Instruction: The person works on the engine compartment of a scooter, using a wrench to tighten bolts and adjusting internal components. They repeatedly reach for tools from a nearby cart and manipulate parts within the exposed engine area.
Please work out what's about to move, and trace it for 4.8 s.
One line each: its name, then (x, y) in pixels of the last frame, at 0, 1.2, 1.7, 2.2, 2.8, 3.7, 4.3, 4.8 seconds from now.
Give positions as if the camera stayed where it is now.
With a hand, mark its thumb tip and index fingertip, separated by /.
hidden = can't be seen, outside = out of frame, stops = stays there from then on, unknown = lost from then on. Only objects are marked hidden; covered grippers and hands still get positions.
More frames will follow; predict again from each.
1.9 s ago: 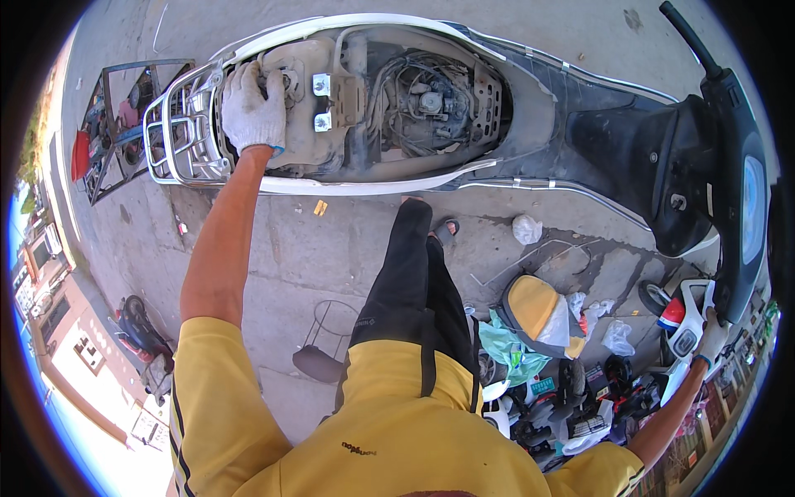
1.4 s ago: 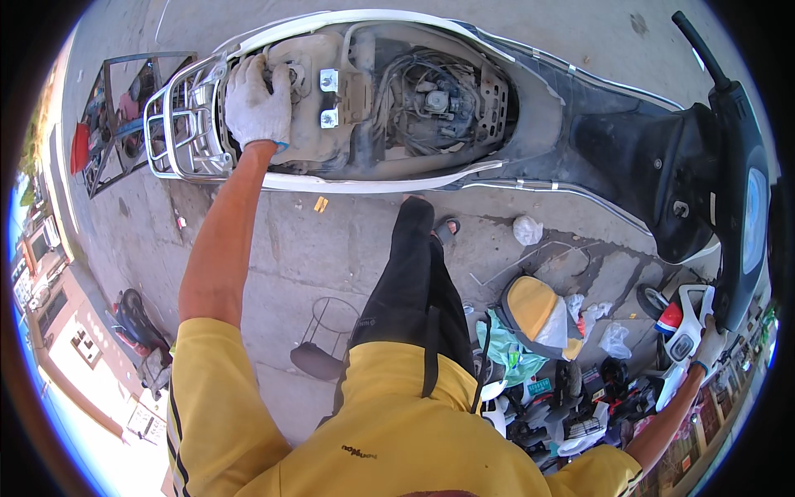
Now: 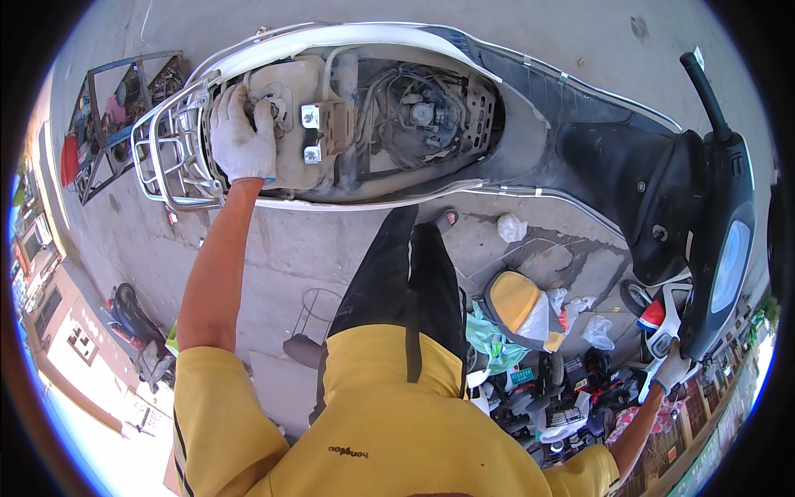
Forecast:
left hand: (263, 102)/(242, 86) (264, 93)/(243, 80) (266, 94)/(244, 80) (266, 94)/(243, 80) (260, 98)/(238, 86) (332, 177)/(325, 147) (394, 90)/(387, 73) (438, 147)/(437, 141)
right hand: (679, 338)/(682, 339) (679, 330)/(687, 327) (676, 330)/(680, 332) (676, 329)/(682, 330) (682, 341)/(704, 352) (528, 111)/(533, 103) stops

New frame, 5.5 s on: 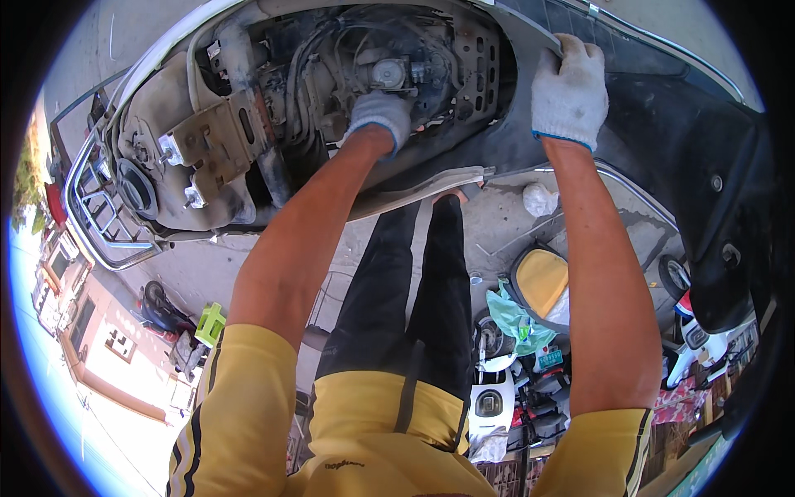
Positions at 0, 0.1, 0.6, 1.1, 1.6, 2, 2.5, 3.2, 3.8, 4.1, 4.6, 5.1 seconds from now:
left hand: (407, 122)/(401, 110) (405, 123)/(400, 111) (413, 119)/(405, 109) (421, 138)/(421, 140) (421, 137)/(422, 133) (410, 130)/(423, 125) (402, 138)/(408, 133) (427, 145)/(425, 139) (381, 135)/(370, 128) (375, 142)/(376, 140) (370, 131)/(365, 116) (418, 132)/(408, 126)

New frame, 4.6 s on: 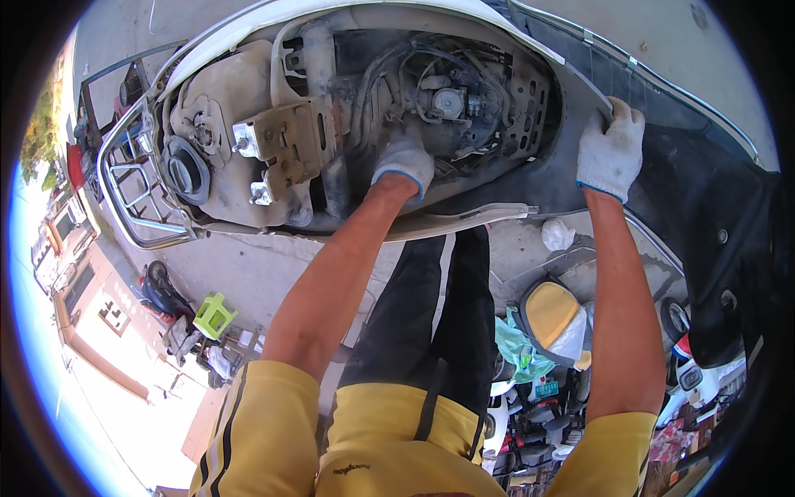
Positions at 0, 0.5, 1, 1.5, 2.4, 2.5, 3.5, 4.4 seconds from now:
thin fuel hose with connector: (461, 154) (470, 154) (473, 150) (472, 153) (469, 154) (469, 154) (471, 154) (477, 150)
left hand: (418, 152)/(414, 137) (463, 160)/(452, 153) (460, 156)/(458, 149) (464, 159)/(462, 147) (451, 155)/(457, 142) (451, 155)/(457, 141) (461, 159)/(461, 146) (453, 158)/(464, 156)

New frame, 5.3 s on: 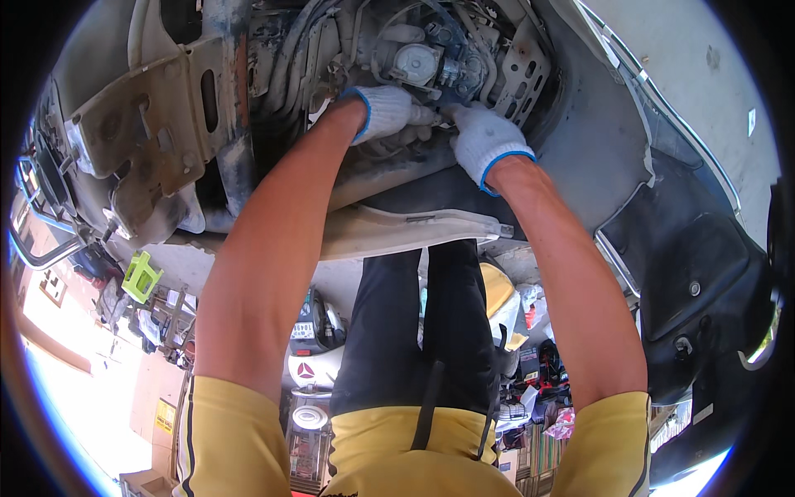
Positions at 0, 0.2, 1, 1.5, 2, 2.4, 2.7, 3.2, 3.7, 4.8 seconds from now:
left hand: (433, 123)/(422, 137) (436, 117)/(424, 133) (432, 123)/(424, 138) (430, 134)/(426, 136) (424, 136)/(426, 126) (427, 132)/(425, 127) (435, 134)/(426, 135) (436, 135)/(428, 139) (438, 134)/(433, 138) (430, 137)/(420, 129)
right hand: (455, 135)/(451, 114) (455, 121)/(452, 107) (451, 133)/(449, 113) (455, 136)/(451, 113) (454, 129)/(452, 112) (455, 128)/(452, 117) (455, 127)/(449, 123) (446, 125)/(449, 135) (453, 130)/(455, 138) (445, 132)/(457, 124)

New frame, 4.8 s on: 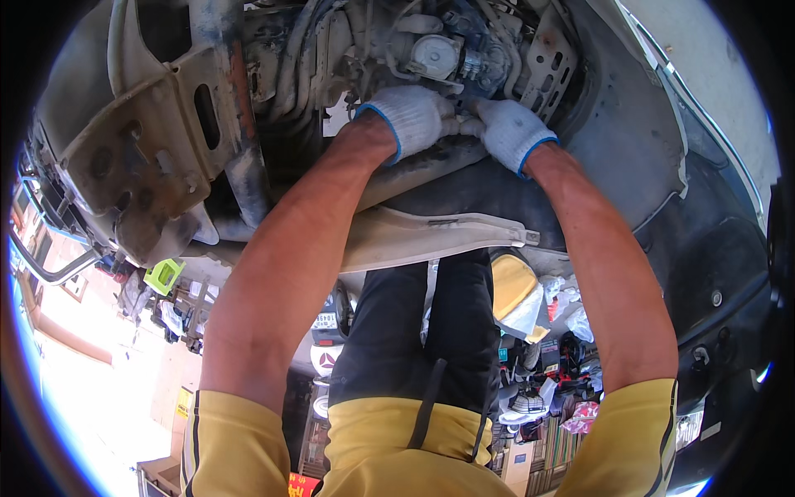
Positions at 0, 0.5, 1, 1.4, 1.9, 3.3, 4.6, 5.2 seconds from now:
thin fuel hose with connector: (457, 125) (460, 123) (461, 121) (461, 122) (460, 124) (459, 126) (451, 150) hidden
left hand: (450, 130)/(440, 121) (435, 130)/(440, 122) (452, 125)/(445, 111) (450, 123)/(444, 111) (453, 126)/(446, 116) (449, 136)/(447, 119) (421, 217)/(406, 178) (407, 134)/(378, 82)
right hand: (466, 124)/(478, 115) (470, 132)/(480, 116) (469, 133)/(480, 116) (470, 136)/(476, 113) (469, 135)/(477, 114) (463, 139)/(472, 120) (538, 324)/(549, 323) (402, 325)/(398, 319)

